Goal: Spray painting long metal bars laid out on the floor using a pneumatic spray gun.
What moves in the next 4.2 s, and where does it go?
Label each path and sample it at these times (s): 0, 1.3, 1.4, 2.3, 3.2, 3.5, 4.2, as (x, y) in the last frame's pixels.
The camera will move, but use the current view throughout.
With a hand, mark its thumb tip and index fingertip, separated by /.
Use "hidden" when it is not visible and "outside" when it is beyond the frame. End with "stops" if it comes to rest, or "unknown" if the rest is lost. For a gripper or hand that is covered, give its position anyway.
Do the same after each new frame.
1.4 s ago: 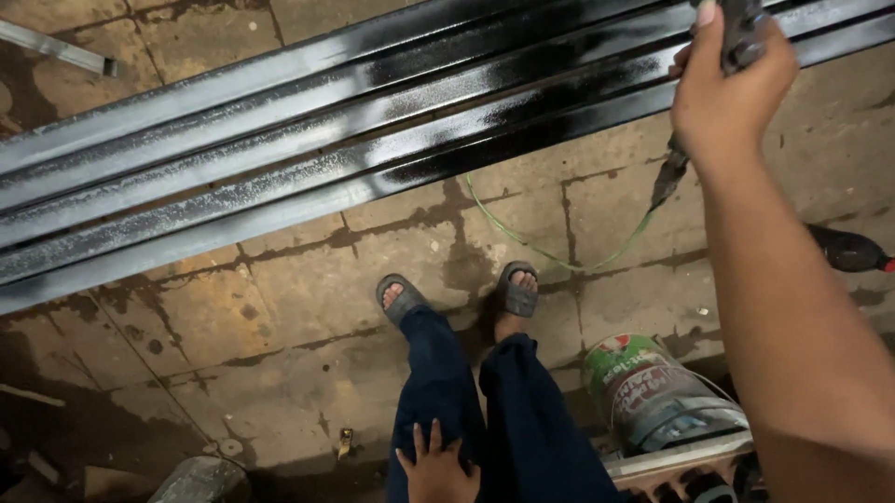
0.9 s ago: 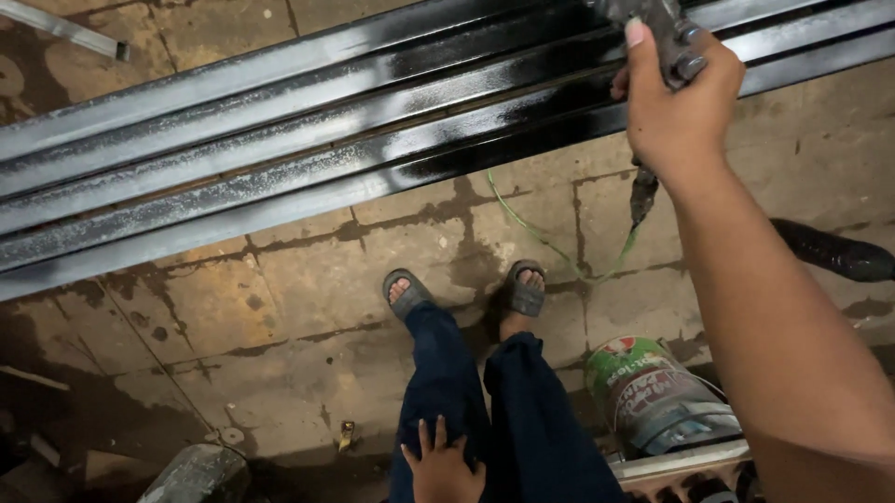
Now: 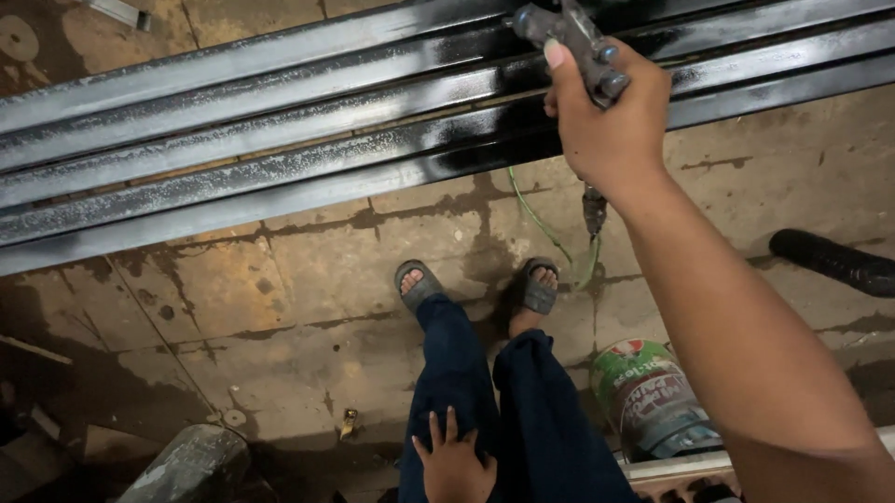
paint-stained pneumatic spray gun with cup: (580, 49) (649, 32) (668, 30) (816, 29) (636, 41) (522, 68) (577, 305)
left hand: (492, 455)/(480, 441) (494, 453)/(482, 439) (496, 452)/(483, 439) (512, 452)/(496, 438) (505, 450)/(487, 437) (487, 454)/(475, 440) (424, 430)/(420, 411)
right hand: (555, 53)/(559, 89) (614, 20)/(614, 66) (632, 13)/(633, 65) outside/(804, 8) (615, 48)/(621, 92) (495, 89)/(509, 121) (539, 350)/(532, 310)

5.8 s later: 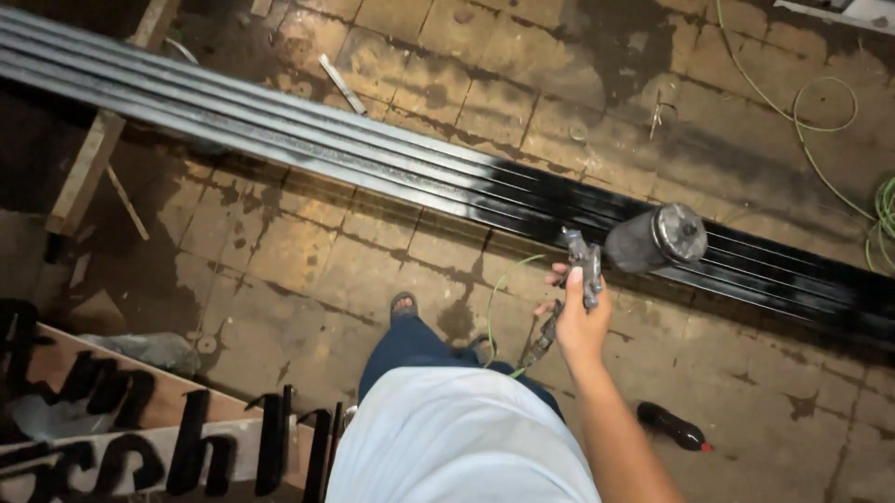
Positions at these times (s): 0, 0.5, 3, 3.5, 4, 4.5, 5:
paint-stained pneumatic spray gun with cup: (594, 258) (589, 262) (513, 247) (526, 246) (542, 249) (546, 252) (531, 246)
right hand: (581, 269)/(565, 266) (546, 278)/(554, 271) (479, 259)/(485, 254) (489, 262)/(495, 258) (508, 265)/(512, 260) (516, 271)/(520, 267) (506, 264)/(510, 259)

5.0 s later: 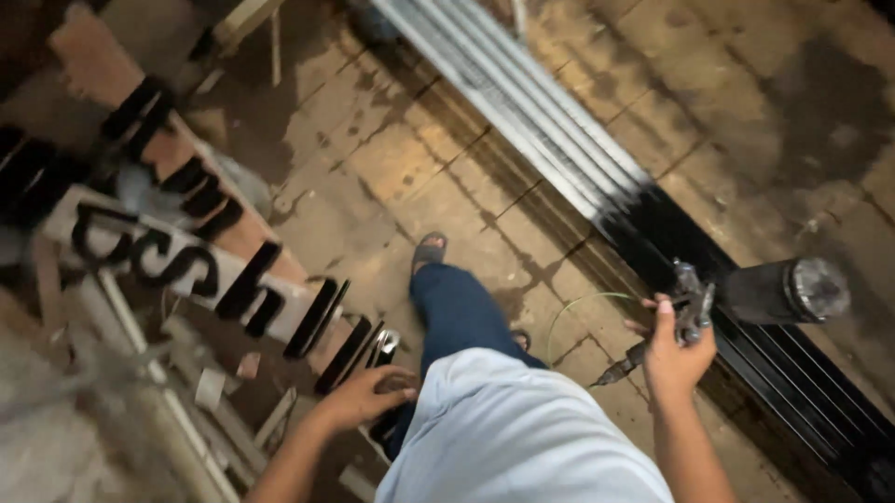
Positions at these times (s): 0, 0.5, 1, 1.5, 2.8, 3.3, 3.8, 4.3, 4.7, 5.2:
paint-stained pneumatic spray gun with cup: (706, 298) (695, 276) (685, 251) (642, 242) (646, 273) (629, 274) (591, 248) (594, 230) (578, 214) (560, 201)
left hand: (413, 393)/(416, 381) (379, 400)/(376, 394) (376, 157)/(415, 172) (408, 88)/(412, 104) (300, 174)/(308, 186) (304, 184)/(303, 184) (360, 169)/(368, 173) (351, 216)/(361, 213) (367, 226)/(379, 224) (373, 230)/(384, 228)
right hand: (668, 300)/(670, 296) (655, 280)/(658, 278) (646, 250)/(650, 250) (609, 227)/(603, 230) (620, 263)/(619, 268) (596, 263)/(592, 273) (571, 242)/(554, 251) (579, 224)/(564, 234) (564, 211)/(552, 223) (545, 197)/(534, 207)

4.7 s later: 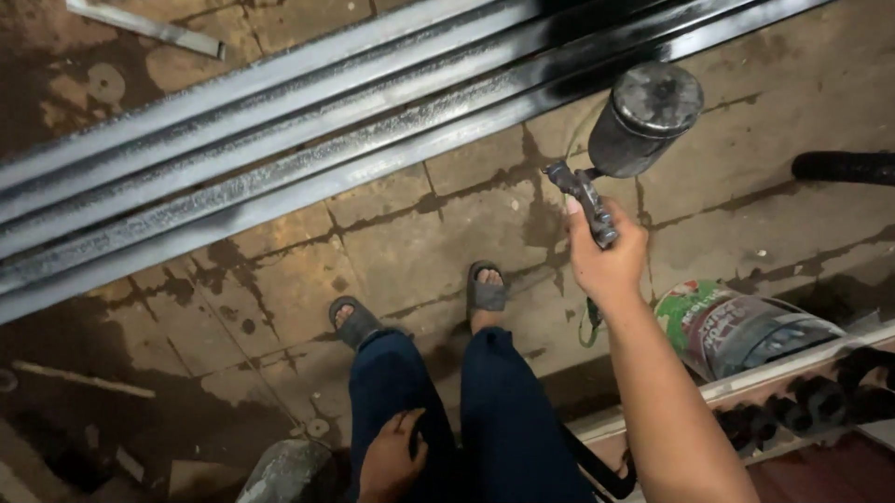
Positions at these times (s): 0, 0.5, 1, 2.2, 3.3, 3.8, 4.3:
paint-stained pneumatic spray gun with cup: (592, 179) (553, 201) (517, 206) (688, 161) (553, 198) (524, 199) (585, 182)
left hand: (421, 436)/(421, 405) (430, 433)/(428, 402) stops
right hand: (575, 202)/(580, 230) (535, 228)/(537, 246) (507, 236)/(508, 248) (664, 177)/(653, 191) (535, 222)/(536, 242) (511, 229)/(512, 240) (568, 202)/(565, 221)

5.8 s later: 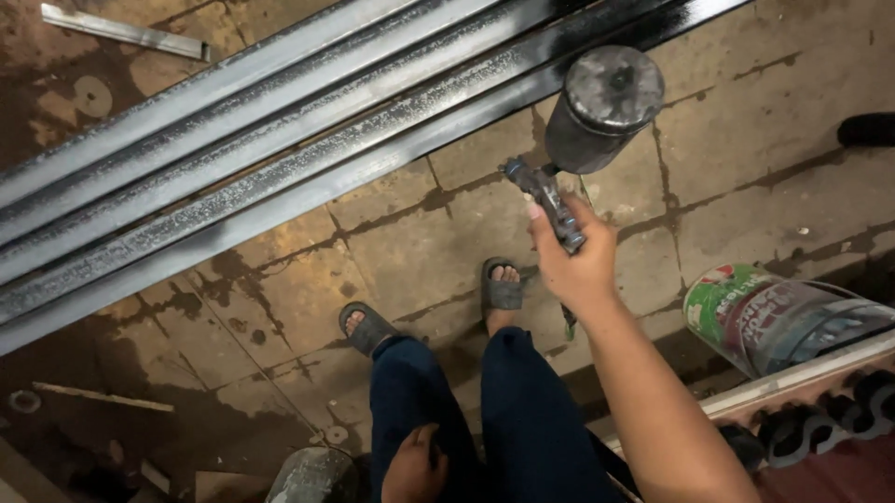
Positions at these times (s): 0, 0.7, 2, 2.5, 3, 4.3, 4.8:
paint-stained pneumatic spray gun with cup: (548, 179) (464, 218) (654, 132) (616, 146) (526, 183) (596, 136) (643, 119)
right hand: (533, 210)/(537, 227) (459, 250)/(461, 249) (629, 157)/(618, 173) (600, 174)/(598, 193) (515, 213)/(518, 222) (577, 163)/(577, 175) (621, 143)/(616, 166)

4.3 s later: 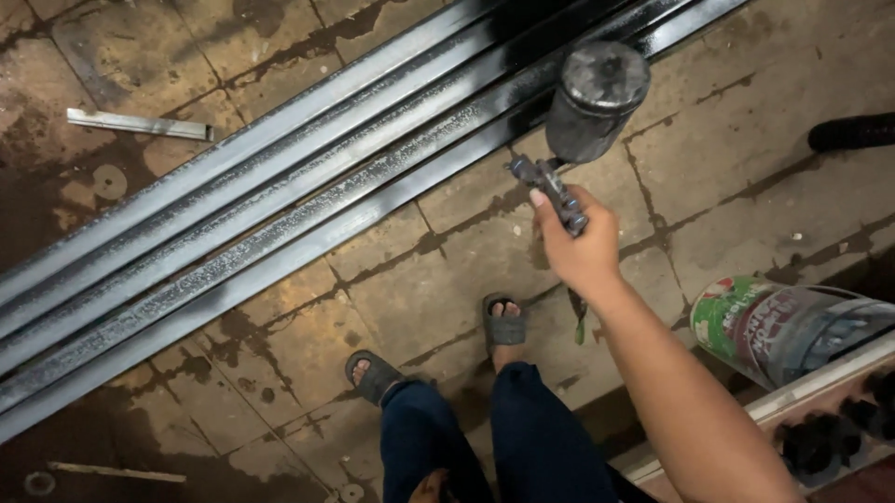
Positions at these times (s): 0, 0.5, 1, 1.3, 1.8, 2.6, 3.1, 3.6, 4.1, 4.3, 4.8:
paint-stained pneumatic spray gun with cup: (554, 173) (591, 154) (540, 185) (491, 211) (447, 239) (508, 205) (571, 174) (554, 177) (497, 203) (480, 211) (441, 237)
right hand: (540, 199)/(542, 209) (575, 177)/(575, 198) (530, 210)/(534, 228) (483, 239)/(490, 251) (442, 268)/(450, 272) (499, 232)/(504, 247) (558, 193)/(561, 216) (543, 197)/(551, 221) (490, 230)/(498, 246) (472, 238)/(480, 252) (436, 269)/(443, 264)

